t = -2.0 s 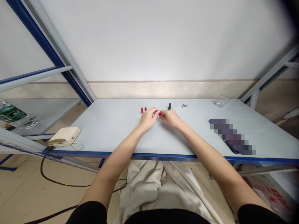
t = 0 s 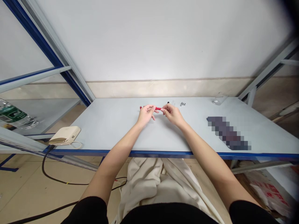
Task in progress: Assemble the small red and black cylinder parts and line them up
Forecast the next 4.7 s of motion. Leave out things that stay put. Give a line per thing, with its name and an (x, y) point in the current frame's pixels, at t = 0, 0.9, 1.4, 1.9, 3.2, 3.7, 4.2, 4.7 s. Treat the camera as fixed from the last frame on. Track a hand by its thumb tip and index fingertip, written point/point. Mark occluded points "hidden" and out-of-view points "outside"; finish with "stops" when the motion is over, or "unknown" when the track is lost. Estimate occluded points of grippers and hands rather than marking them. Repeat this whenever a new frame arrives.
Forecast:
small red cylinder: (158, 109) (156, 106) (156, 107) (155, 106) (168, 108) stops
left hand: (156, 106)/(157, 109) (157, 107)/(156, 107) (157, 107)/(155, 108) (156, 106)/(154, 107) (169, 110)/(168, 111) (168, 112)/(166, 109) (147, 111)/(143, 101) (145, 110)/(146, 111)
right hand: (162, 109)/(163, 112) (162, 110)/(161, 109) (161, 113)/(162, 112) (165, 116)/(166, 114) (173, 112)/(174, 113) (173, 112)/(174, 112) (167, 111)/(169, 116) (164, 112)/(168, 118)

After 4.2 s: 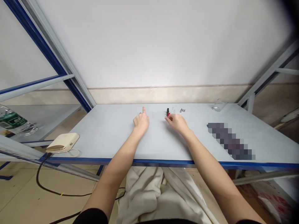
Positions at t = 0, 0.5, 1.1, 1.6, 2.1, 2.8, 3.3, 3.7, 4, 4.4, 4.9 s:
small red cylinder: hidden hidden (160, 114) (160, 114) (159, 114) (158, 113) (156, 112) (163, 119) (165, 118) (168, 116) (169, 117)
left hand: (147, 117)/(143, 107) (145, 116)/(146, 117) (159, 114)/(161, 113) (157, 112)/(160, 112) (157, 110)/(159, 114) (160, 114)/(158, 114) (159, 113)/(157, 114) (165, 122)/(164, 121) (167, 121)/(166, 119) (169, 119)/(168, 119) (167, 119)/(165, 117)
right hand: (167, 118)/(169, 123) (164, 119)/(168, 124) (166, 111)/(165, 119) (164, 114)/(164, 116) (162, 116)/(164, 117) (164, 117)/(164, 117) (166, 120)/(166, 119) (176, 121)/(176, 121) stops

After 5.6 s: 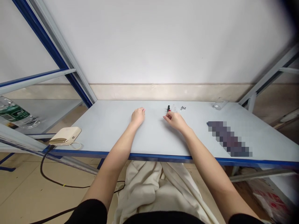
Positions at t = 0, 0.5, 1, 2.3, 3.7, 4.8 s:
small red cylinder: (150, 114) (158, 115) (157, 114) (169, 116) (172, 113) (171, 117)
left hand: (144, 110)/(146, 114) (159, 111)/(160, 114) (157, 108)/(158, 113) (170, 119)/(170, 119) (170, 114)/(172, 113) (172, 116)/(171, 116)
right hand: (165, 117)/(166, 120) (161, 115)/(164, 122) (161, 115)/(162, 114) (175, 120)/(176, 120) (175, 121)/(175, 122) (171, 118)/(172, 119)

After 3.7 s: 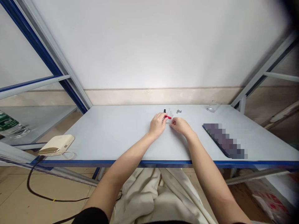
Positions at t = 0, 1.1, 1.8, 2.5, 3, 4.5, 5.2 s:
small red cylinder: (168, 118) (167, 121) (136, 114) (131, 118) hidden (131, 117) (131, 117)
left hand: (166, 118)/(168, 117) (169, 121)/(167, 120) (136, 117)/(136, 118) (132, 122)/(130, 123) (146, 123)/(142, 123) (164, 119)/(165, 118) (165, 120)/(168, 114)
right hand: (172, 125)/(172, 126) (168, 122)/(168, 123) (166, 123)/(166, 123) (171, 122)/(173, 124) (171, 123)/(173, 123) (170, 124)/(170, 124) (169, 123)/(170, 124)

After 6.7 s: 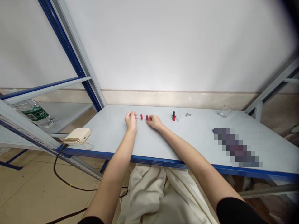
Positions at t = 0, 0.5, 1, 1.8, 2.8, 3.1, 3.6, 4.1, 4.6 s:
small red cylinder: (174, 118) (174, 118) hidden hidden (176, 117) (176, 119) (176, 119) (165, 119) (150, 117)
left hand: (135, 112)/(135, 113) (135, 113)/(136, 113) (151, 112)/(152, 114) (174, 122)/(176, 114) (175, 118)/(176, 117) (175, 118)/(177, 117) (175, 119)/(176, 118) (144, 108)/(144, 109) (138, 113)/(138, 113)
right hand: (147, 122)/(148, 122) (145, 121)/(146, 121) (161, 119)/(161, 120) (178, 122)/(180, 120) (182, 123)/(180, 124) (180, 124)/(179, 124) (176, 121)/(176, 121) (164, 124)/(166, 124) (149, 121)/(150, 122)

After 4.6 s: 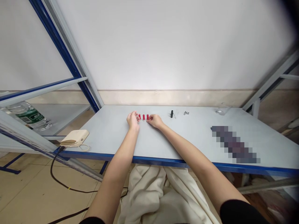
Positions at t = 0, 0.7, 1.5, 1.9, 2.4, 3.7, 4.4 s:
small black cylinder: (171, 115) (171, 115) (171, 116) (168, 120) (168, 117) (173, 115) (169, 118)
left hand: (136, 113)/(136, 113) (158, 114)/(158, 116) (170, 117)/(171, 116) (165, 120)/(167, 119) (165, 118)/(167, 116) (169, 121)/(173, 112) (166, 117)/(167, 116)
right hand: (147, 121)/(148, 121) (174, 121)/(175, 122) (176, 119)/(177, 118) (176, 119)/(176, 119) (176, 123)/(175, 123) (176, 120)/(175, 120) (171, 121)/(170, 120)

